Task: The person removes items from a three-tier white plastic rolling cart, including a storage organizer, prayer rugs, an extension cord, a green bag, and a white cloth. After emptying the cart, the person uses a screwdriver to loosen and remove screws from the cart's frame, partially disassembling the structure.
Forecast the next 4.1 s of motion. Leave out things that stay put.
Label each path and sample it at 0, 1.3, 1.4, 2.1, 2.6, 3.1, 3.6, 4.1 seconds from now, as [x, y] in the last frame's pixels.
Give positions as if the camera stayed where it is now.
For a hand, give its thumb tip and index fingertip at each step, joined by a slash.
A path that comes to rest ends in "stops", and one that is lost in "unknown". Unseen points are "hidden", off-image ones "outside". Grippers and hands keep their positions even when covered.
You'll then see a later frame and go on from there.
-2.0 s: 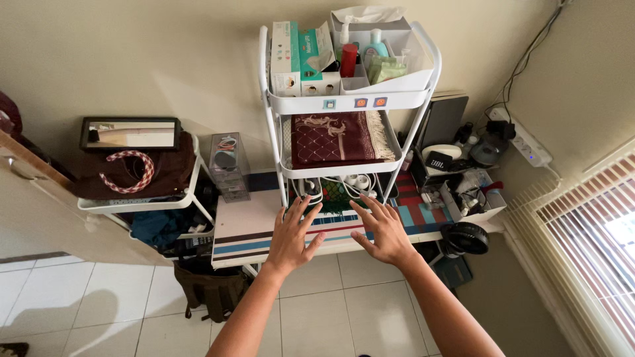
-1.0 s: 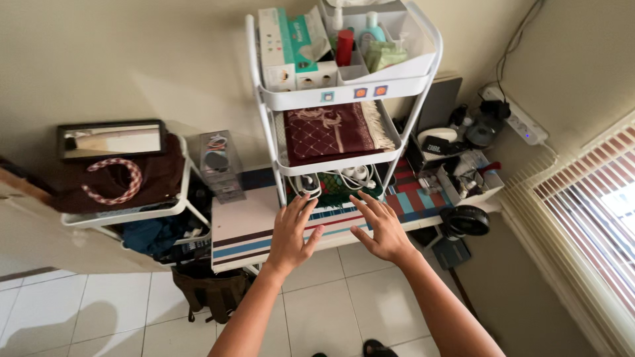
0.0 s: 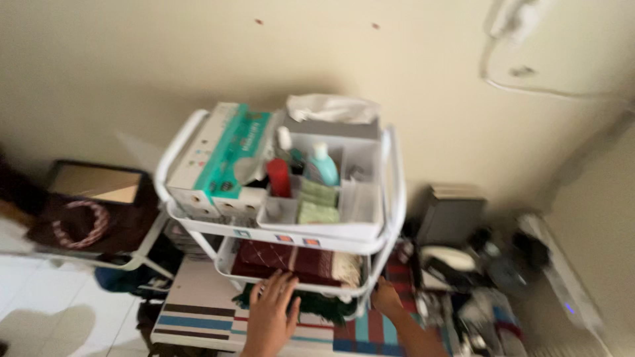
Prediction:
white three-tier cart: [290, 238] [286, 243] [289, 245] [245, 280] [263, 265] [279, 261] [285, 229] [295, 204]
red-handled screwdriver: hidden [449, 184] [434, 189] [340, 258] [378, 249] [379, 188] [417, 130] hidden
left hand: [297, 297]/[294, 278] [189, 211]/[137, 189] [187, 213]/[138, 188] [140, 180]/[119, 161] [318, 291]/[283, 268] [335, 289]/[307, 270] [272, 229]/[248, 209] [165, 146]/[162, 128]
right hand: [366, 286]/[372, 282] [412, 210]/[419, 219] [395, 214]/[412, 224] [310, 283]/[328, 283] [378, 271]/[375, 258] [331, 226]/[357, 214] [397, 158]/[401, 153] [394, 274]/[401, 284]

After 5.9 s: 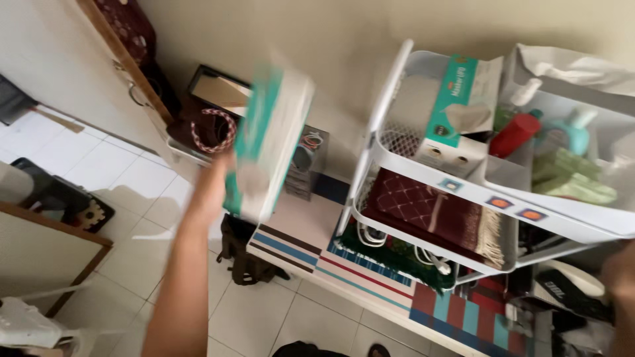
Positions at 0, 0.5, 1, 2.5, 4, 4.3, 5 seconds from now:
white three-tier cart: hidden [489, 202] [466, 197] stops
white and teal mask box: [270, 142] [287, 227] [289, 232] hidden hidden hidden hidden
opened teal mask box: [461, 111] [461, 111] [461, 111] [322, 148] [294, 227] [317, 253] [317, 253]
storage organizer with tissues and toiletries: [566, 134] [566, 134] [566, 134] [566, 134] [566, 134] [566, 134] [562, 122]
left hand: [229, 159]/[250, 164] [285, 221]/[281, 216] [294, 214]/[287, 204] [309, 224]/[302, 172] [304, 254]/[280, 225] [369, 215]/[376, 207] [518, 87]/[523, 100]

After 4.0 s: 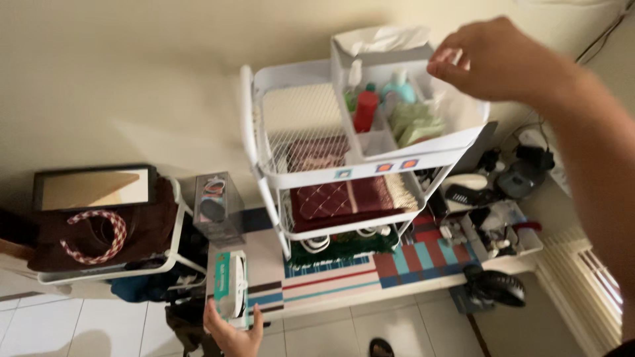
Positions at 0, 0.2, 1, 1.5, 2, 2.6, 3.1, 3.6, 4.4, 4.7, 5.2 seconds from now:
opened teal mask box: [228, 286] [255, 301] [255, 301] [255, 301] [255, 301] [255, 301] [255, 301] [178, 274] [187, 274] [188, 277] [196, 276]
storage organizer with tissues and toiletries: [402, 97] [402, 97] [382, 86] [378, 57] [342, 182] [348, 335] [266, 336] [288, 316] [254, 313] [242, 289] [244, 270]
left hand: [255, 304]/[213, 294] [284, 236]/[286, 225] [338, 74]/[348, 82] [290, 22]/[318, 37] [244, 203]/[239, 158] outside/[258, 334] outside/[219, 342] [233, 300]/[212, 292] [202, 309]/[210, 308] [193, 311]/[201, 313] [195, 308]/[205, 309]
right hand: [432, 67]/[439, 59] [447, 74]/[459, 69] [429, 65]/[443, 69] outside [434, 163]/[382, 119] [434, 335]/[376, 260] [313, 337]/[299, 303] [335, 329]/[325, 302] [302, 333]/[292, 300] [284, 308]/[283, 277] [282, 290]/[279, 262]

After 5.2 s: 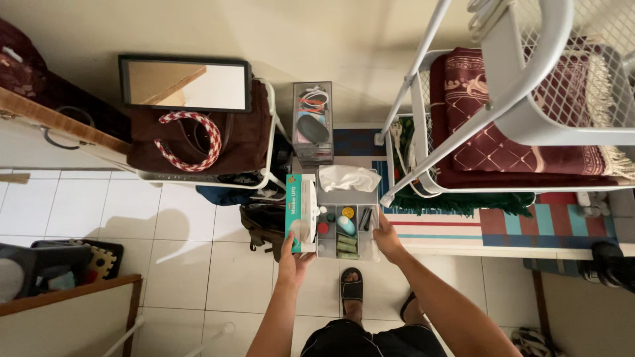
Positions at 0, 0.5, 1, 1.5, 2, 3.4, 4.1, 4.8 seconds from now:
storage organizer with tissues and toiletries: [348, 213] [351, 213] [369, 210] stops
fringed maroon prayer rug: [531, 119] [531, 119] [531, 119] [521, 123] [523, 164] [424, 277] [324, 214] [334, 229]
left hand: [290, 236]/[295, 233] [289, 237]/[297, 233] [378, 267]/[379, 261] [484, 112]/[473, 110] [498, 168]/[500, 152] [364, 275]/[346, 238] [291, 211]/[272, 191] [454, 222]/[463, 215]
right hand: [377, 234]/[375, 203] [370, 224]/[377, 201] [533, 238]/[547, 229] [575, 140]/[590, 120] [592, 199]/[596, 162] [469, 284]/[461, 275] [352, 206]/[374, 184] [510, 214]/[509, 209]

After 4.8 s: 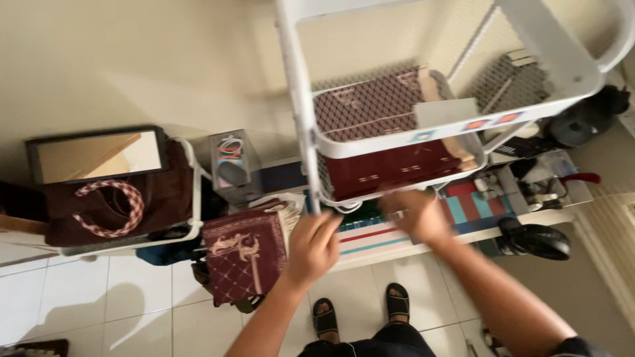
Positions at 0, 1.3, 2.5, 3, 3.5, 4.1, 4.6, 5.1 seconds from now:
maroon prayer rug with beige border: [387, 144] [371, 142] [389, 184] [430, 238] [445, 279] [395, 246] [370, 263] [388, 275]
left hand: [333, 226]/[335, 219] [328, 126]/[313, 120] [397, 166]/[423, 163] [401, 216]/[426, 205] [389, 264]/[410, 238] [351, 253]/[372, 239] [345, 257]/[362, 249] [371, 260]/[388, 252]
right hand: [387, 208]/[384, 204] [412, 135]/[423, 124] [461, 299]/[477, 263] [481, 261]/[470, 257] [414, 301]/[402, 242] [426, 253]/[426, 214] [466, 246]/[465, 227] [379, 294]/[369, 257]

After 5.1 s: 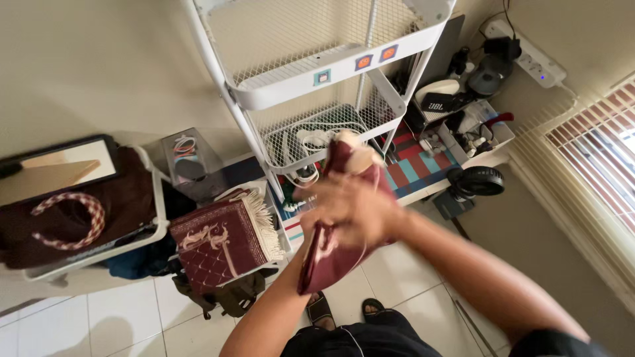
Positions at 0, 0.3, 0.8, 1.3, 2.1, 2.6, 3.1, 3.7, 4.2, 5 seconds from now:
maroon prayer rug with beige border: [345, 218] [367, 227] [377, 232] [391, 234] [245, 272] [205, 254] [207, 256] [211, 251] stops
white extension cord: [313, 144] [313, 144] [313, 144] [313, 144] [313, 144] [313, 144] [313, 144] [313, 144] [310, 143] [334, 168]
left hand: [330, 213]/[345, 204] [345, 220]/[356, 212] [338, 244]/[343, 234] [358, 277]/[337, 249] [254, 311]/[244, 300] [219, 287]/[218, 283] [219, 291]/[214, 294] [247, 239]/[228, 226] [314, 266]/[297, 253] [341, 173]/[344, 176]
right hand: [327, 220]/[313, 192] [391, 218]/[375, 190] [424, 204]/[402, 199] [436, 238]/[437, 206] [222, 230]/[192, 206] [208, 276]/[193, 256] [227, 265]/[217, 251] [345, 182]/[343, 179] [333, 142]/[333, 126] [346, 190]/[344, 188]

